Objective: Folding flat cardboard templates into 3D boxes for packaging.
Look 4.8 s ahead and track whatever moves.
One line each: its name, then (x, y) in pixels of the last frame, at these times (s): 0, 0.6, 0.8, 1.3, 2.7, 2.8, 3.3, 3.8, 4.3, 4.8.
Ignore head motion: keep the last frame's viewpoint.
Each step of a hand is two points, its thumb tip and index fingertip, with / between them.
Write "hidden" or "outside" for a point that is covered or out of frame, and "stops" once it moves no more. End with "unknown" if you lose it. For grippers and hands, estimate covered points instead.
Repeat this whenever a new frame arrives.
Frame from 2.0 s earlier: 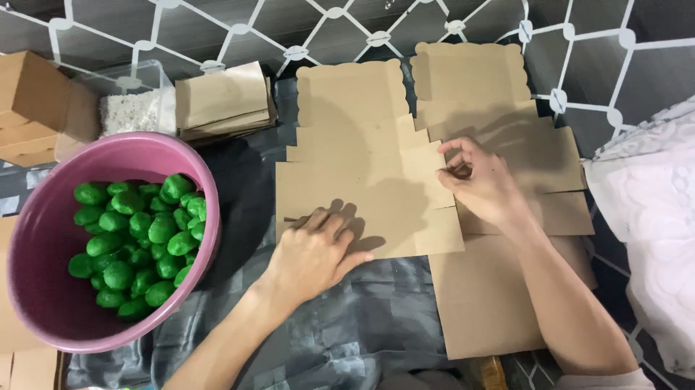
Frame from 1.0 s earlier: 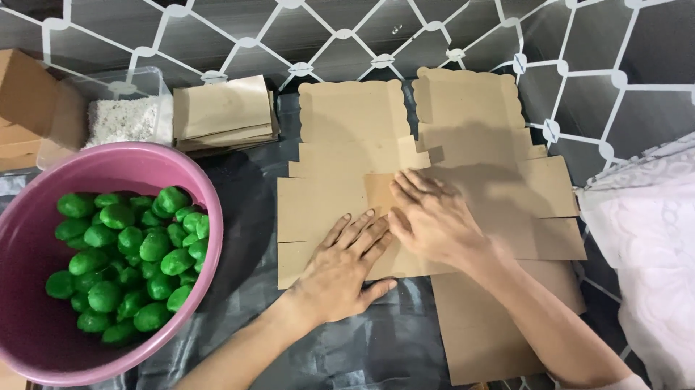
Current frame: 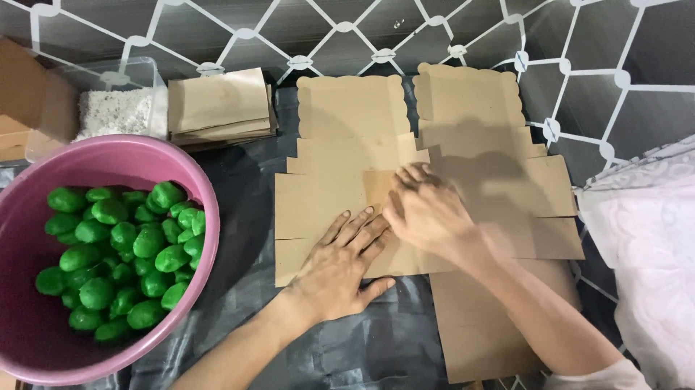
right hand: (387, 198)/(401, 181) (390, 200)/(403, 192) (391, 215)/(399, 205) (385, 199)/(396, 177) (385, 225)/(397, 199) (382, 266)/(401, 239) (386, 216)/(396, 193) (389, 199)/(395, 180) (394, 207)/(398, 190) (394, 239)/(399, 216)

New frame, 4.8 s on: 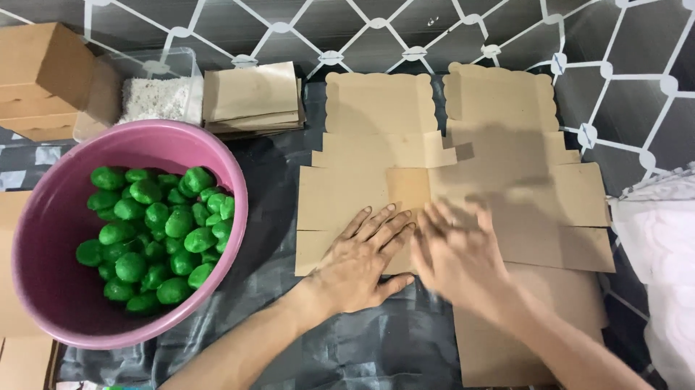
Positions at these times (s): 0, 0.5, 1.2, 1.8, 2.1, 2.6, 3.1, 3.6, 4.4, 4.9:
left hand: (412, 283)/(411, 231) (417, 283)/(405, 225) (414, 278)/(377, 229) (375, 241)/(337, 188) (390, 264)/(365, 223) (389, 262)/(371, 232) (378, 265)/(377, 244) (375, 263)/(373, 238) stops
right hand: (415, 237)/(421, 215) (417, 257)/(422, 233) (450, 217)/(461, 199) (447, 237)/(423, 223) (455, 235)/(409, 207) (384, 219)/(346, 205) (373, 260)/(331, 226) (371, 231)/(332, 228) (377, 203)/(370, 204) (387, 214)/(358, 220)

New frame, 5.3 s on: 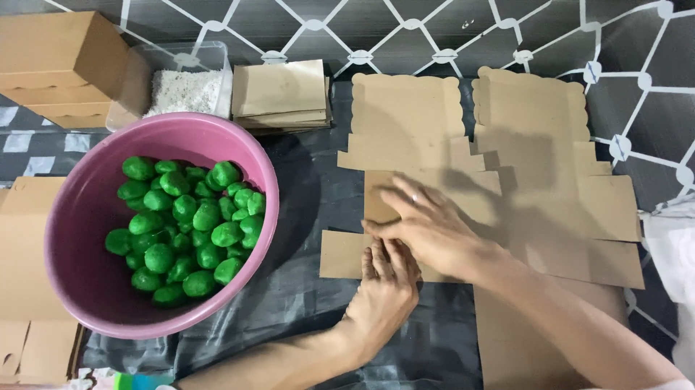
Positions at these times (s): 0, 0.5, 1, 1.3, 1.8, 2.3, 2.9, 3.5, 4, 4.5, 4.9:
flat brown cardboard box template with scalloped lid: (409, 178) (408, 181) (408, 181) (408, 181) (408, 180) (410, 182) (409, 183) (409, 182) (406, 180) (412, 179) (405, 217)
left hand: (408, 268)/(401, 242) (397, 269)/(394, 242) (396, 265)/(396, 241) (397, 270)/(399, 243) (394, 273)/(399, 252) (396, 271)/(399, 248) (399, 270)/(398, 246) (405, 267)/(405, 264) (410, 256)/(398, 214) (411, 255)/(399, 214) (439, 323)/(439, 326)
right hand: (421, 237)/(364, 227) (417, 220)/(389, 219) (411, 203)/(397, 202) (424, 231)/(360, 230) (399, 252)/(363, 235) (422, 230)/(359, 222) (404, 221)/(346, 204) (398, 243)/(359, 219) (463, 156)/(469, 121) (478, 169)/(476, 140) (502, 211)/(445, 206)

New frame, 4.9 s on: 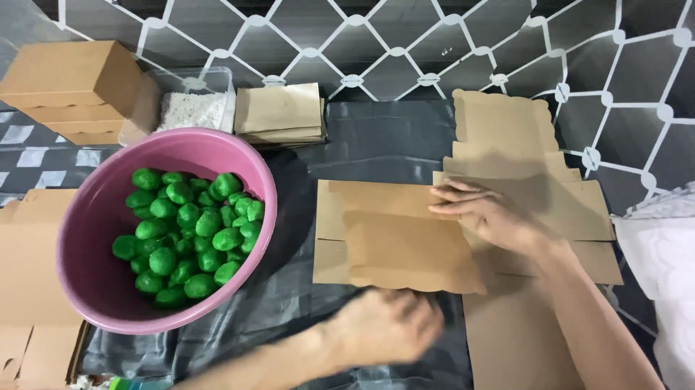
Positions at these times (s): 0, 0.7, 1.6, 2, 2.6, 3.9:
left hand: (427, 317)/(427, 320) (422, 300)/(400, 228) stops
right hand: (485, 214)/(433, 210) (368, 207)/(350, 183) (425, 192)/(406, 181) (373, 196)/(351, 184) (434, 197)/(419, 183) (449, 194)/(430, 182)

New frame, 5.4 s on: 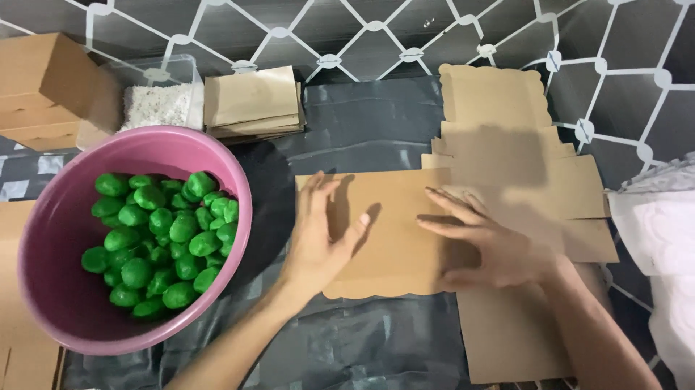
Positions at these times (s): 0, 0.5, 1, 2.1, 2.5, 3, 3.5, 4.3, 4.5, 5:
left hand: (365, 217)/(337, 183) (354, 215)/(334, 186) (361, 309)/(350, 276) (330, 223)/(319, 181) (330, 222)/(320, 175) (373, 246)/(358, 222) (368, 251)/(365, 235) stops
right hand: (438, 283)/(414, 221) (446, 287)/(403, 243) (462, 228)/(444, 221) (394, 211)/(379, 197) (393, 210)/(373, 194) (395, 208)/(335, 211) (401, 192)/(330, 204) (390, 197)/(330, 204) (389, 193)/(332, 201) (397, 195)/(345, 204)

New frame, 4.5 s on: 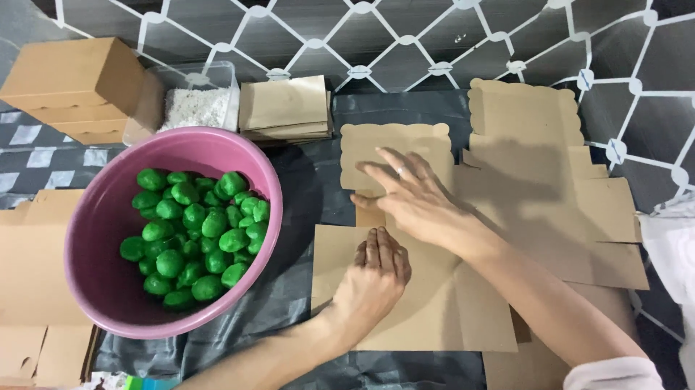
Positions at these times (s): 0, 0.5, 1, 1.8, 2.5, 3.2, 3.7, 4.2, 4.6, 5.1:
left hand: (392, 260)/(389, 241) (390, 259)/(388, 238) (391, 260)/(391, 237) (393, 261)/(389, 237) (393, 260)/(392, 241) (411, 260)/(387, 216) (404, 263)/(413, 225) (411, 261)/(423, 228) (416, 261)/(426, 226) (417, 260)/(427, 224)
right hand: (414, 202)/(357, 206) (422, 204)/(370, 209) (409, 214)/(371, 221) (417, 199)/(375, 207) (391, 229)/(358, 232) (487, 206)/(466, 195) (447, 236)/(436, 209) (432, 228)/(434, 205) (426, 244)/(434, 213) (428, 236)/(437, 209)

